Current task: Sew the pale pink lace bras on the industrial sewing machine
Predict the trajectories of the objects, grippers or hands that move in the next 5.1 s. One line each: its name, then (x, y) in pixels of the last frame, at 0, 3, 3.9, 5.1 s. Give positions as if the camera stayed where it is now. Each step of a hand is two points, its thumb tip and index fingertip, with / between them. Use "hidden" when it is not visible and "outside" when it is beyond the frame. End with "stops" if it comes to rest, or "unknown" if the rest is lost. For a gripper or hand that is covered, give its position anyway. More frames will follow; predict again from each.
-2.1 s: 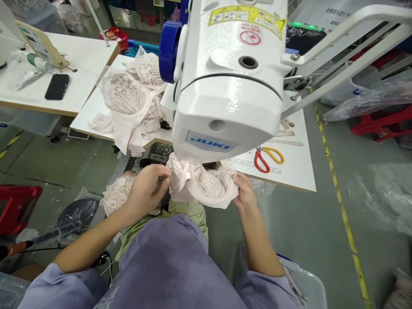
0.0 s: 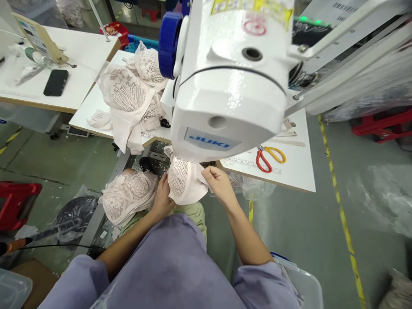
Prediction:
pale pink lace bra: (186, 179) (214, 186) hidden hidden
pale pink lace bra: (127, 196) (196, 229) (185, 177) (185, 185)
left hand: (179, 196)/(173, 175) (181, 208)/(178, 208) (173, 159)/(170, 162) (172, 158)/(169, 160)
right hand: (202, 170)/(206, 180) (183, 211)/(181, 205) (191, 165)/(190, 157) (199, 200)/(191, 196)

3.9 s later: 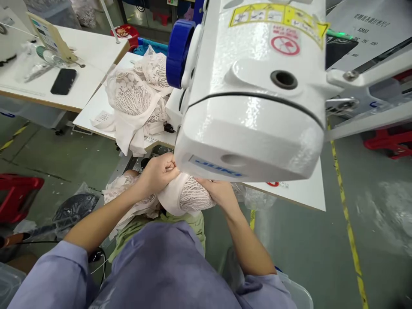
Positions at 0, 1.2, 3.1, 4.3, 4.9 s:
pale pink lace bra: (187, 194) (187, 196) (187, 189) (188, 189) (207, 195)
left hand: (175, 169)/(171, 172) (174, 167)/(170, 169) (178, 164)/(164, 163) unknown
right hand: (194, 176)/(192, 166) (200, 212)/(191, 205) (194, 179)/(193, 171) (214, 184)/(203, 185) (237, 193)/(229, 187)

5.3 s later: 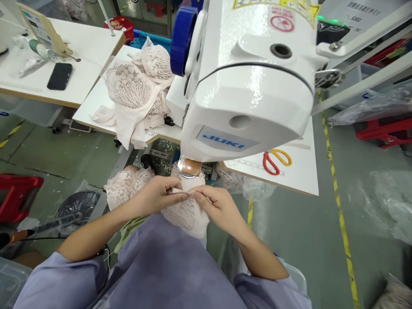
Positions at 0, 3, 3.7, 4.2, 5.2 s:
pale pink lace bra: (187, 212) (180, 176) (186, 196) (195, 225) (189, 181)
right hand: (192, 193)/(186, 198) (174, 187)/(179, 168) unknown

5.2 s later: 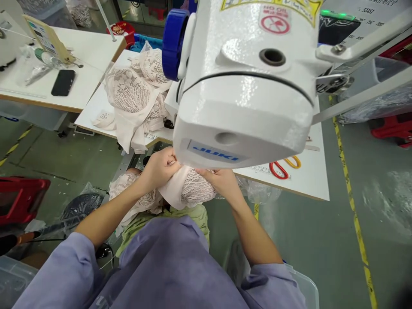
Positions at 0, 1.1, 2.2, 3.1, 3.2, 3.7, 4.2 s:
pale pink lace bra: (188, 187) (205, 198) (185, 208) (189, 181) (189, 181) (188, 181) (194, 183)
left hand: (181, 162)/(179, 164) (174, 171)/(174, 168) (187, 186)/(171, 189) (176, 158)/(165, 156) (176, 159)/(166, 157) (175, 154)/(171, 157) (171, 154)/(171, 148)
right hand: (196, 168)/(195, 168) (223, 201)/(216, 198) (194, 190)/(200, 196) (196, 170)/(195, 164) (196, 170)/(195, 165) (212, 171)/(203, 160) (222, 178)/(216, 175)

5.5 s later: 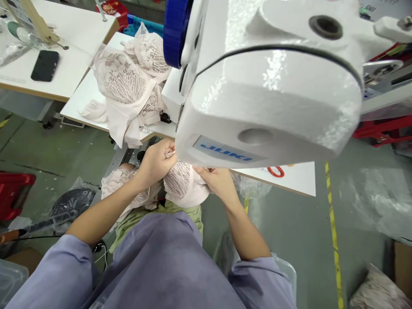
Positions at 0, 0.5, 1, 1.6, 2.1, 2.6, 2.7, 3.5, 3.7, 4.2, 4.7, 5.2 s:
pale pink lace bra: (185, 184) (190, 181) (187, 181) (188, 187) (173, 178) (187, 199) stops
pale pink lace bra: (126, 189) (126, 189) (126, 189) (126, 189) (120, 197) (67, 297) hidden hidden (201, 189) (189, 188) (187, 222) hidden
left hand: (172, 155)/(172, 155) (163, 159)/(160, 149) (184, 201)/(183, 183) (170, 192)/(172, 176) (115, 200)/(110, 207) (152, 202)/(152, 205) (159, 202)/(158, 208) (180, 165)/(172, 169) (179, 160)/(173, 163) (174, 159)/(171, 161) (172, 160)/(168, 161) (208, 237)/(221, 220)
right hand: (193, 167)/(191, 165) (198, 168)/(202, 168) (204, 178)/(204, 177) (220, 185)/(223, 184) (175, 190)/(182, 171) unknown

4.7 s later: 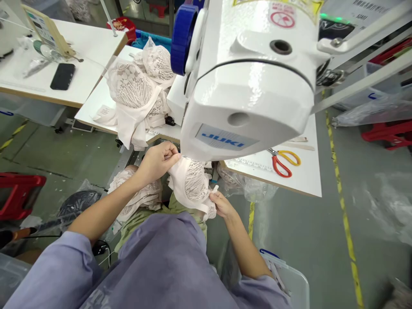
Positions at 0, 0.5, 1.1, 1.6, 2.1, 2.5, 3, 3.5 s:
pale pink lace bra: (192, 185) (203, 187) (210, 237) (202, 203) (205, 213) (214, 220) (207, 207) (195, 230)
left hand: (177, 157)/(173, 159) (211, 226)/(223, 210) (202, 249)/(193, 250) (198, 201)/(184, 209) (200, 206)/(192, 215) (196, 214)/(185, 220) (201, 233)/(191, 234) (202, 216)/(189, 217)
right hand: (208, 195)/(200, 198) (221, 216)/(213, 224) (209, 246)/(209, 247) (210, 209)/(209, 201) (212, 208)/(188, 202) (199, 217)/(192, 206) (203, 217)/(196, 222) (199, 227)/(191, 213)

